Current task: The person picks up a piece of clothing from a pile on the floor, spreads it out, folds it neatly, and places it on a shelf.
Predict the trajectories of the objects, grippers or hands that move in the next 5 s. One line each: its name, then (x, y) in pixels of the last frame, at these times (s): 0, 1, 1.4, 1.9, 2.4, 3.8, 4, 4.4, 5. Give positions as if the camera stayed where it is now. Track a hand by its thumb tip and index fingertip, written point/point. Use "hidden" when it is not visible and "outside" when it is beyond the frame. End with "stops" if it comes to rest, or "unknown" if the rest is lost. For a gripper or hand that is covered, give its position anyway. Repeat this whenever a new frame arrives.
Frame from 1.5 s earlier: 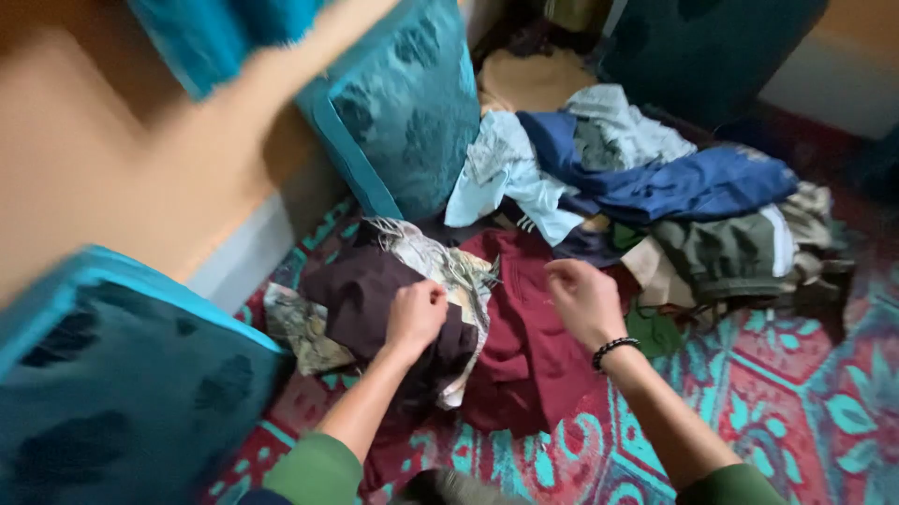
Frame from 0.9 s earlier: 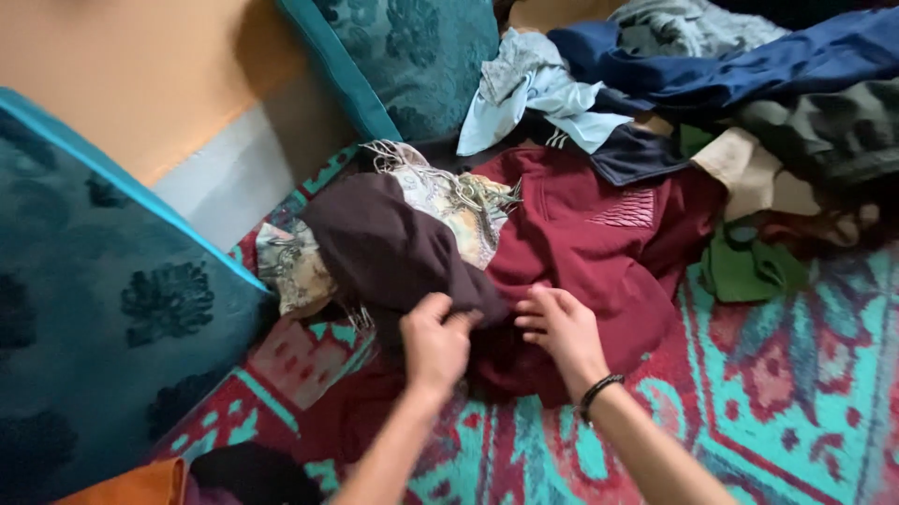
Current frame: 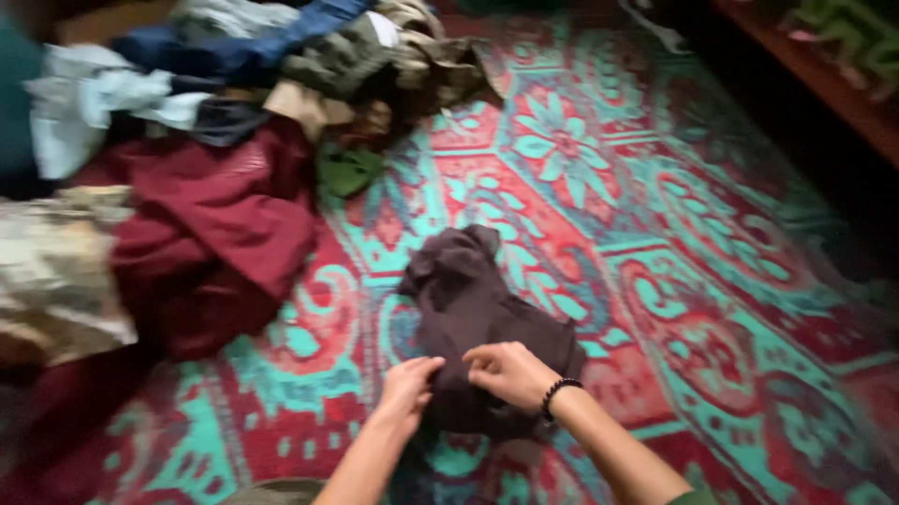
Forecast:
dark brown cloth: (485, 320) (487, 317) (457, 320) (428, 323) (399, 302) (414, 316) (419, 317) (441, 318) (459, 327)
left hand: (443, 362)/(430, 369) (385, 340)/(384, 328) (404, 353)/(400, 330) (323, 329)/(295, 322) (285, 338)/(233, 343) (470, 337)/(468, 328) (415, 347)/(381, 310) (376, 326)/(384, 325) (292, 245)/(318, 265)
right hand: (472, 375)/(464, 367) (399, 323)/(391, 315) (446, 323)/(475, 312) (506, 256)/(501, 263) (530, 229)/(530, 221) (548, 247)/(542, 254) (578, 250)/(580, 262) (485, 353)/(498, 327) (394, 418)/(417, 435)

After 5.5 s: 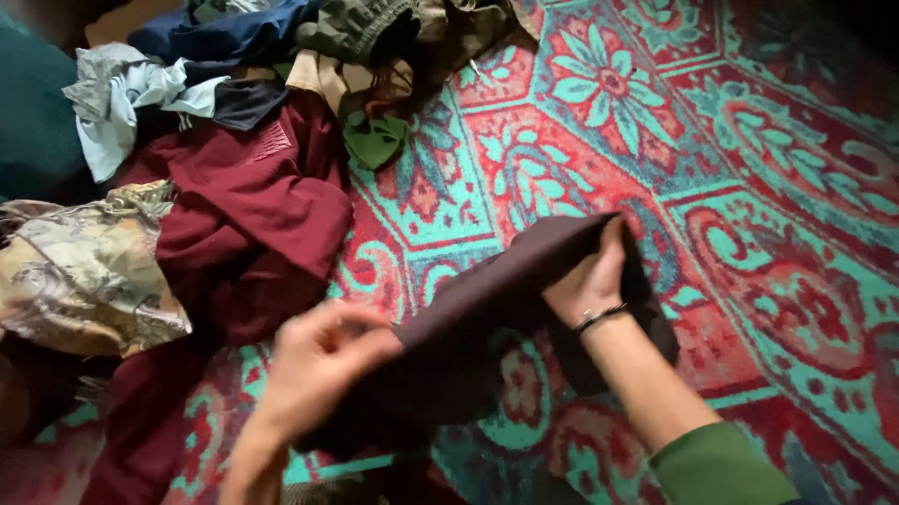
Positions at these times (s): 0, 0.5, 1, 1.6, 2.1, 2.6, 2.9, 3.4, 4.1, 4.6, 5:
dark brown cloth: (485, 330) (505, 338) (492, 340) (465, 341) (472, 295) (471, 250) (508, 328) (491, 254) (528, 278) (514, 267) (499, 180)
left hand: (395, 350)/(386, 328) (504, 291)/(444, 283) (443, 258)/(448, 277) (335, 226)/(353, 239) (142, 154)/(172, 161) (6, 87)/(56, 112) (247, 191)/(229, 176) (344, 157)/(327, 134) (379, 360)/(364, 361) (371, 146)/(379, 182) outside
right hand: (611, 208)/(565, 212) (583, 249)/(555, 251) (583, 251)/(553, 260) (584, 274)/(568, 288) (705, 166)/(691, 130) outside (785, 143)/(797, 126) (597, 194)/(592, 163) (448, 357)/(448, 358) (534, 303)/(520, 247) outside

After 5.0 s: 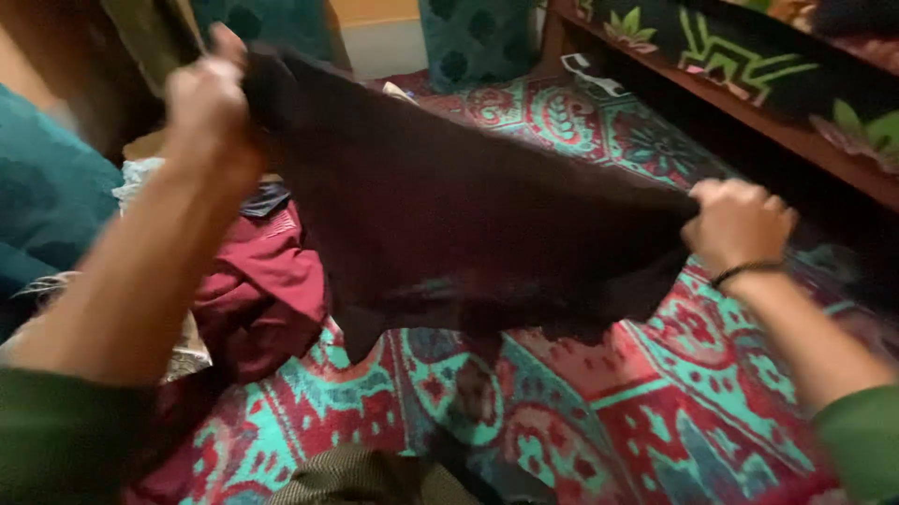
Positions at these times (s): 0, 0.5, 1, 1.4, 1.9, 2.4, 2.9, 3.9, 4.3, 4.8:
dark brown cloth: (457, 217) (485, 244) (506, 263) (534, 158) (591, 13) (592, 151) (529, 268) (518, 358) stops

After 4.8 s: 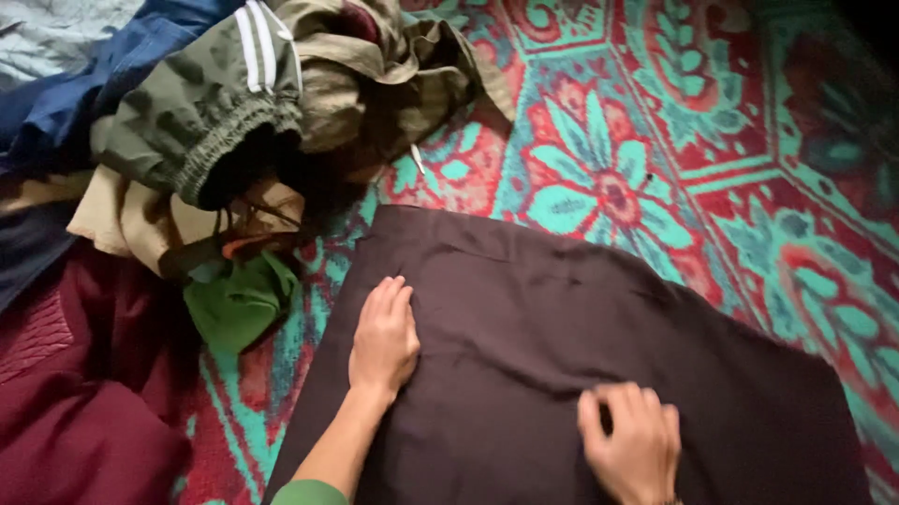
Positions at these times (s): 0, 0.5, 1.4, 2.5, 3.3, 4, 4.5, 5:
dark brown cloth: (548, 393) (548, 393) (511, 337) (528, 363) (556, 365) (572, 370) (558, 374) (548, 363)
left hand: (407, 309)/(408, 287) (388, 299)/(380, 267) (374, 220)/(368, 219) (350, 221)/(344, 221) (386, 231)/(380, 235) (391, 236)/(383, 234) (351, 241)/(359, 232) (331, 224)/(338, 217)
right hand: (588, 399)/(595, 404) (464, 268)/(467, 251) (464, 270)/(471, 267) (731, 325)/(790, 299) (772, 356)/(833, 338) (824, 312)/(851, 320) (880, 352)/(861, 345) (799, 308)/(808, 281)

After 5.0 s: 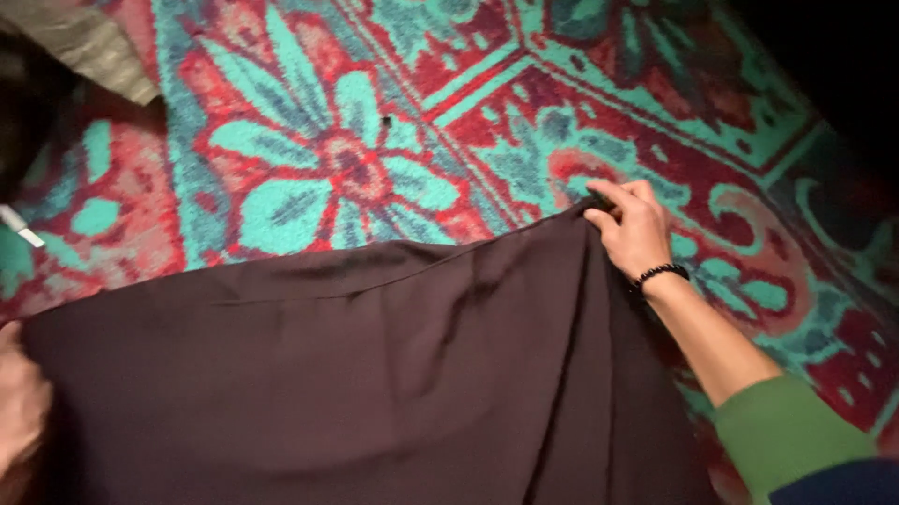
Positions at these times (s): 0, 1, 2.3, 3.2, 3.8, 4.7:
dark brown cloth: (372, 386) outside hidden hidden hidden hidden
right hand: (590, 214)/(591, 183) outside unknown

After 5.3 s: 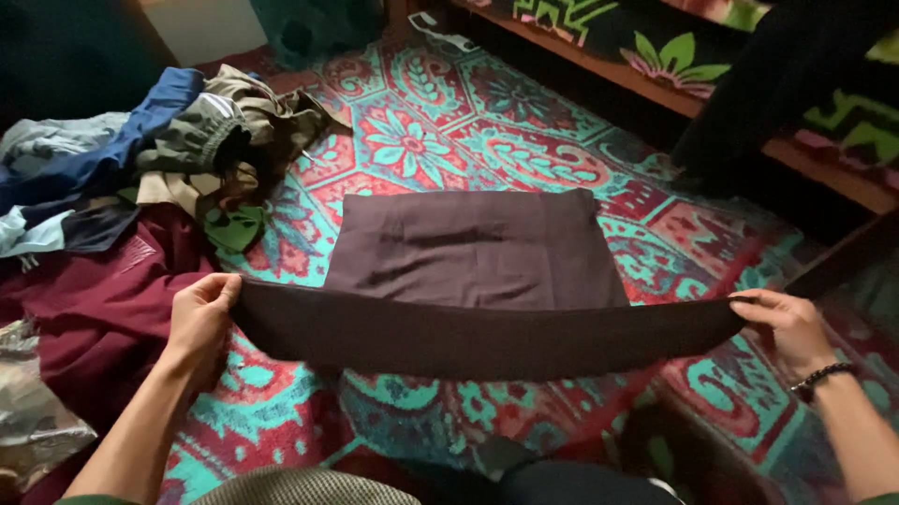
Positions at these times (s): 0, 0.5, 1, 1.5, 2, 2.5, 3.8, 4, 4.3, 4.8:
dark brown cloth: (478, 292) (480, 282) (482, 270) (464, 252) (464, 252) (457, 266) (442, 227) (439, 256) (434, 187) (432, 179)
left hand: (240, 278)/(247, 284) (294, 234)/(289, 228) (317, 201)/(316, 194) (368, 272)/(362, 253) (313, 333)/(282, 346) (312, 333)/(310, 341) (174, 154)/(151, 161) (199, 178)/(178, 173) (197, 109)/(176, 112) (215, 186)/(210, 183)
right hand: (733, 307)/(730, 301) (683, 239)/(692, 234) (622, 198)/(626, 197) (512, 254)/(509, 237) (583, 290)/(596, 274) (605, 317)/(616, 333) (662, 124)/(679, 131) (623, 139)/(631, 136) (621, 90)/(622, 88) (619, 169)/(620, 165)

